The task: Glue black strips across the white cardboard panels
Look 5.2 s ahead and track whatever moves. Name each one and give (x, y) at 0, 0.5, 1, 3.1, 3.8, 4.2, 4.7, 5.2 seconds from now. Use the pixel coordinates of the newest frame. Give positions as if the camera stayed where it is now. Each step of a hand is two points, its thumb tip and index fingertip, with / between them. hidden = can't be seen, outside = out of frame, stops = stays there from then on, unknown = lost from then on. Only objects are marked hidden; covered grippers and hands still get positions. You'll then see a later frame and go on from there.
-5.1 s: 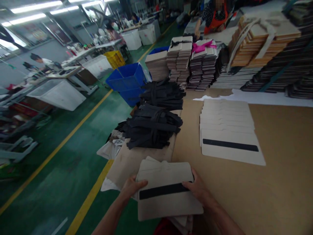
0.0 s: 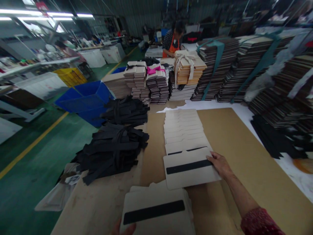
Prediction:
stack of white panels with black strips: hidden hidden (150, 215) (153, 224) (148, 223) (152, 229) (147, 227) (142, 226)
white panel with black strip: (190, 167) (190, 165) (192, 163) (195, 172) (195, 172) (195, 172) hidden hidden
white panel with black strip: hidden hidden (148, 217) (151, 216) (147, 224) (160, 211) (192, 180) (196, 181)
right hand: (207, 156)/(205, 153) (208, 154)/(206, 151) (204, 157)/(205, 152) (187, 199)/(183, 190) (172, 218)/(173, 211) (184, 201)/(181, 201) (214, 177)/(212, 176) (219, 179)/(221, 172)

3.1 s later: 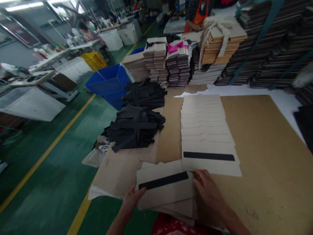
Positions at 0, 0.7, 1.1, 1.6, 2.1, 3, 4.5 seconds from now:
stack of white panels with black strips: (166, 189) (161, 187) (164, 192) (160, 190) (157, 189) (145, 192) (149, 190)
white panel with black strip: (164, 183) (161, 188) (173, 181) (205, 164) (209, 165) (209, 166) hidden
white panel with black strip: hidden hidden hidden hidden (156, 189) (144, 190) (208, 174)
left hand: (146, 186)/(145, 182) (141, 193)/(142, 187) (143, 192)/(143, 188) unknown
right hand: (198, 178)/(195, 170) (183, 188)/(183, 184) (195, 178)/(192, 178) (229, 164)/(227, 164) (235, 167)/(238, 161) (171, 186)/(171, 175) (218, 171)/(218, 165)

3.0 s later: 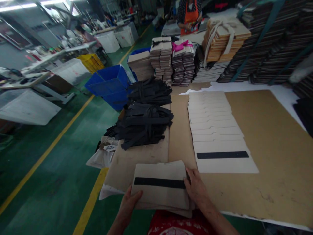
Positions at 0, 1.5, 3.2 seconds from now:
white panel with black strip: (160, 184) (222, 164) hidden
white panel with black strip: hidden (163, 181) (221, 172)
right hand: (186, 178)/(185, 168) (232, 160)/(231, 155) (243, 161)/(244, 156)

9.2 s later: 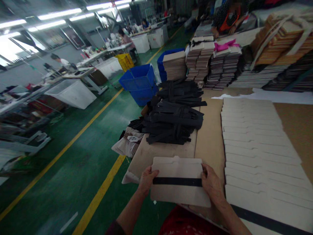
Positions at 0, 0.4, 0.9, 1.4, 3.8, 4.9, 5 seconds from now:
stack of white panels with black strips: (178, 181) (180, 175) (184, 176) (179, 175) stops
left hand: (160, 170)/(159, 167) (164, 162)/(163, 158) (164, 162)/(162, 154) (202, 194)/(208, 185) unknown
right hand: (203, 172)/(201, 165) (208, 174)/(208, 167) (208, 180)/(205, 171) (237, 213)/(230, 202) unknown

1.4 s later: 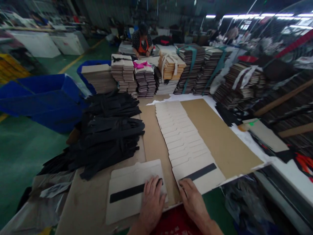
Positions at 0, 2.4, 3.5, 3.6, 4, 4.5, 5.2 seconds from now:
glue bottle with green nozzle: (245, 127) hidden hidden (224, 212) (172, 231) (154, 201) (158, 190)

